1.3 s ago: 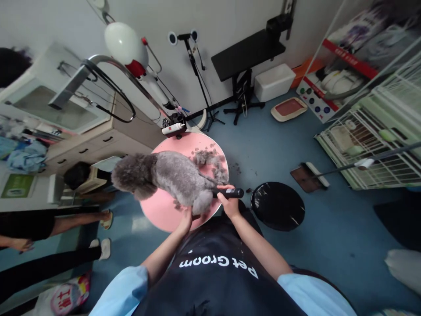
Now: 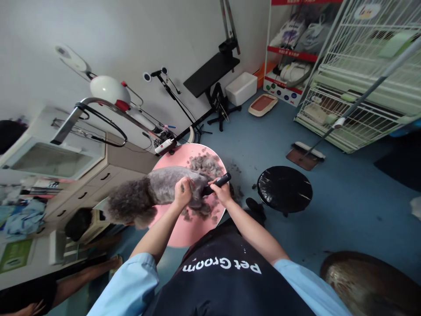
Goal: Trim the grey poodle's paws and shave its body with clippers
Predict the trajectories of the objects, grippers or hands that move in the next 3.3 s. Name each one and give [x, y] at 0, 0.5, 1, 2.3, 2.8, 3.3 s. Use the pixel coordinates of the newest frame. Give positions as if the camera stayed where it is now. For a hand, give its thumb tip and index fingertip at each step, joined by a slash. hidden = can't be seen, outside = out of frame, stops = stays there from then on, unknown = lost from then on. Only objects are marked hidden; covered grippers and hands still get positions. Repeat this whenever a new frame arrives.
grey poodle: [161, 187] [160, 185] [159, 185] hidden [174, 185] [170, 186]
black electric clippers: [218, 184] [221, 177] [221, 185] [223, 187] [232, 175] [220, 177]
right hand: [213, 182]/[216, 180] [216, 179]/[218, 176] [216, 190]/[215, 183] [216, 181]/[215, 181] [223, 177]/[225, 178] [210, 186]/[214, 180]

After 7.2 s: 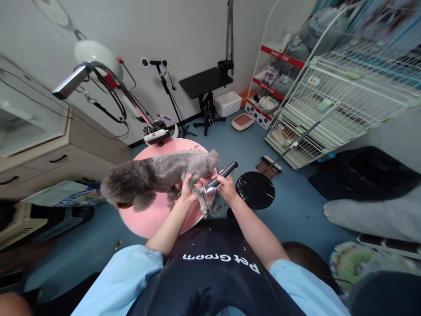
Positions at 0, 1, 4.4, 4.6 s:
black electric clippers: [222, 177] [211, 171] [210, 183] [212, 184]
left hand: [192, 176]/[195, 181] [191, 173]/[196, 172] [187, 181]/[193, 181] [188, 183]/[195, 183]
right hand: [214, 179]/[216, 177] [202, 176]/[205, 173] [206, 177]/[203, 179] [208, 180]/[205, 182]

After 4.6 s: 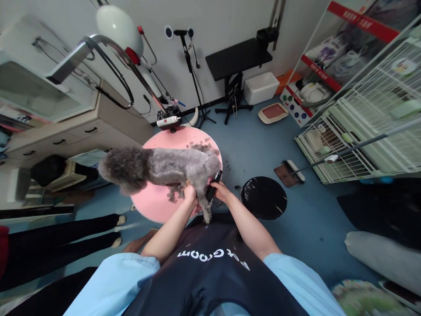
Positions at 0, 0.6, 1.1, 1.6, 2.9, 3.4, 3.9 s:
grey poodle: [165, 167] [165, 168] [165, 169] [169, 167] [173, 165] [176, 164] [178, 163]
black electric clippers: [214, 185] [218, 188] [222, 201] [232, 192] [183, 173] [187, 170] [188, 180]
right hand: [210, 180]/[207, 180] [215, 184]/[212, 184] [217, 196]/[220, 194] [228, 190]/[231, 189] [182, 179]/[184, 169] [187, 178]/[190, 170] [188, 188]/[191, 178]

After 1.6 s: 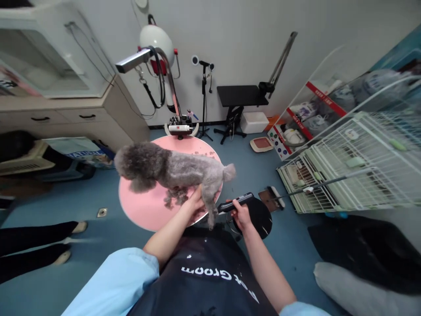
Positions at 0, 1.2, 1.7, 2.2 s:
black electric clippers: [236, 203] [195, 177] [197, 175] [196, 185]
left hand: [205, 182]/[209, 186] [228, 201]/[226, 205] unknown
right hand: [233, 200]/[233, 201] [193, 182]/[196, 173] [196, 183]/[200, 175] [196, 193]/[199, 184]

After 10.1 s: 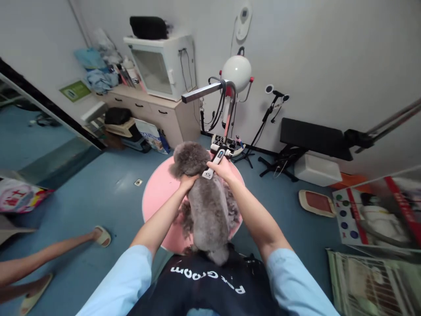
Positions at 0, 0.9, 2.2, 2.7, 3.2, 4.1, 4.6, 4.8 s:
grey poodle: [205, 202] [196, 206] [202, 204] [203, 206] [203, 207] [204, 205] [201, 206] [199, 203]
black electric clippers: [214, 163] [224, 169] [222, 171] [220, 175] [220, 177] [224, 179] [227, 195] [232, 187]
left hand: [200, 174]/[195, 170] [193, 174]/[187, 168] [205, 180]/[184, 172] [201, 176]/[185, 175] [200, 176]/[184, 176] [200, 175]/[184, 175] [197, 173]/[181, 174] [197, 174]/[180, 173]
right hand: [208, 166]/[210, 160] [218, 172]/[220, 171] [217, 171]/[214, 172] [216, 174]/[214, 174] [215, 176]/[214, 178] [220, 178]/[222, 182] [224, 193]/[225, 195] [225, 192]/[225, 194]

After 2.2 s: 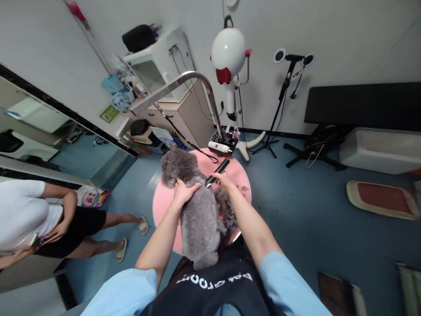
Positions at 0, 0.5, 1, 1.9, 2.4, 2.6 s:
black electric clippers: [218, 172] [217, 177] [215, 179] [216, 182] [218, 201] [223, 191]
left hand: [197, 184]/[178, 177] [194, 181]/[181, 180] [193, 181]/[180, 181] [192, 179]/[179, 180] stops
right hand: [211, 174]/[210, 174] [212, 176]/[212, 176] [209, 179]/[209, 181] [210, 182]/[215, 186] [213, 200]/[216, 201] [214, 198]/[216, 199]

